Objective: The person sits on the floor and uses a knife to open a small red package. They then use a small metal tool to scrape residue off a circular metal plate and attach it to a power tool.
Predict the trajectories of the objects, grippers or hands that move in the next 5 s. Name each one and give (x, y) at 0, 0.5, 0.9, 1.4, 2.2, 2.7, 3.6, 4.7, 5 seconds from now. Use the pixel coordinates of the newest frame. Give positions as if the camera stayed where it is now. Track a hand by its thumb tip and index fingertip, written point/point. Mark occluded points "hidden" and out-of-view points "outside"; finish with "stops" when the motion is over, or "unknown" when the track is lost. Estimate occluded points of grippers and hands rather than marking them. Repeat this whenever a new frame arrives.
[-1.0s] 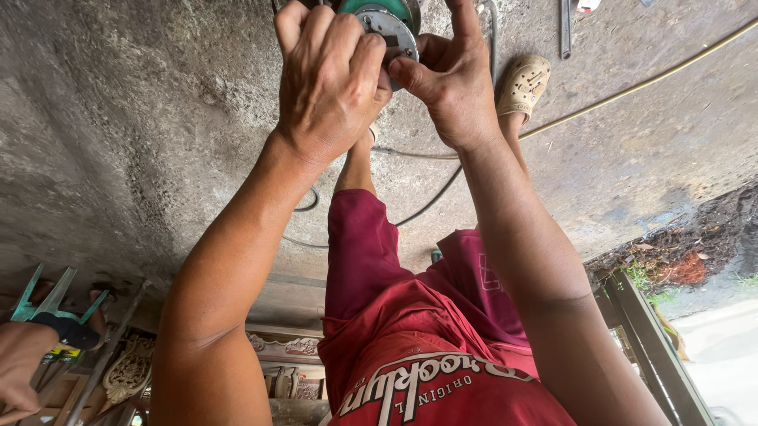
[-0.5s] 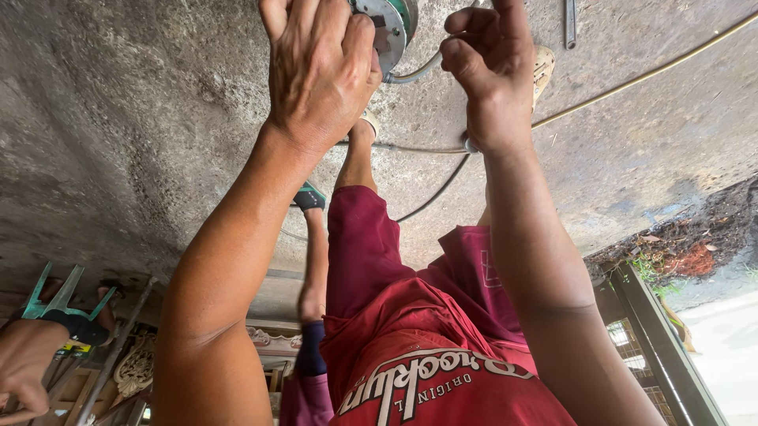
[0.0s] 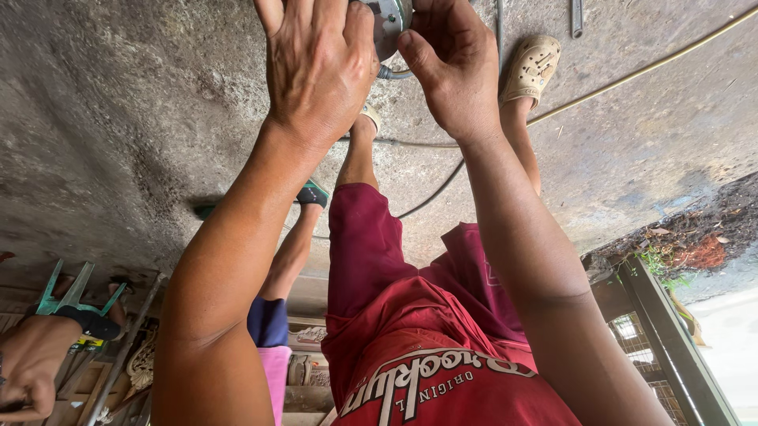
circular metal plate: (374, 21) (380, 22) (381, 23) (382, 23) (373, 17) outside (355, 6) stops
right hand: (402, 36)/(409, 14) (400, 32)/(408, 13) (400, 27)/(409, 16) (401, 26)/(412, 18) (373, 16)/outside (377, 8)/outside (379, 2)/outside outside (404, 2)/outside

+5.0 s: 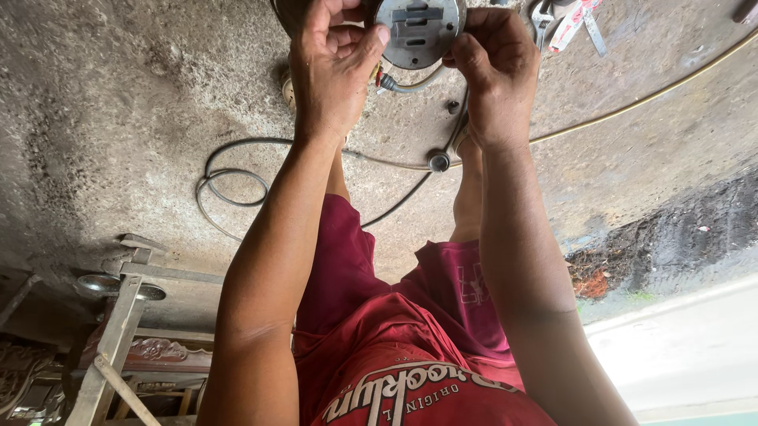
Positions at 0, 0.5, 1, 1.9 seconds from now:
right hand: (464, 36)/(465, 25) (450, 26)/(464, 28) stops

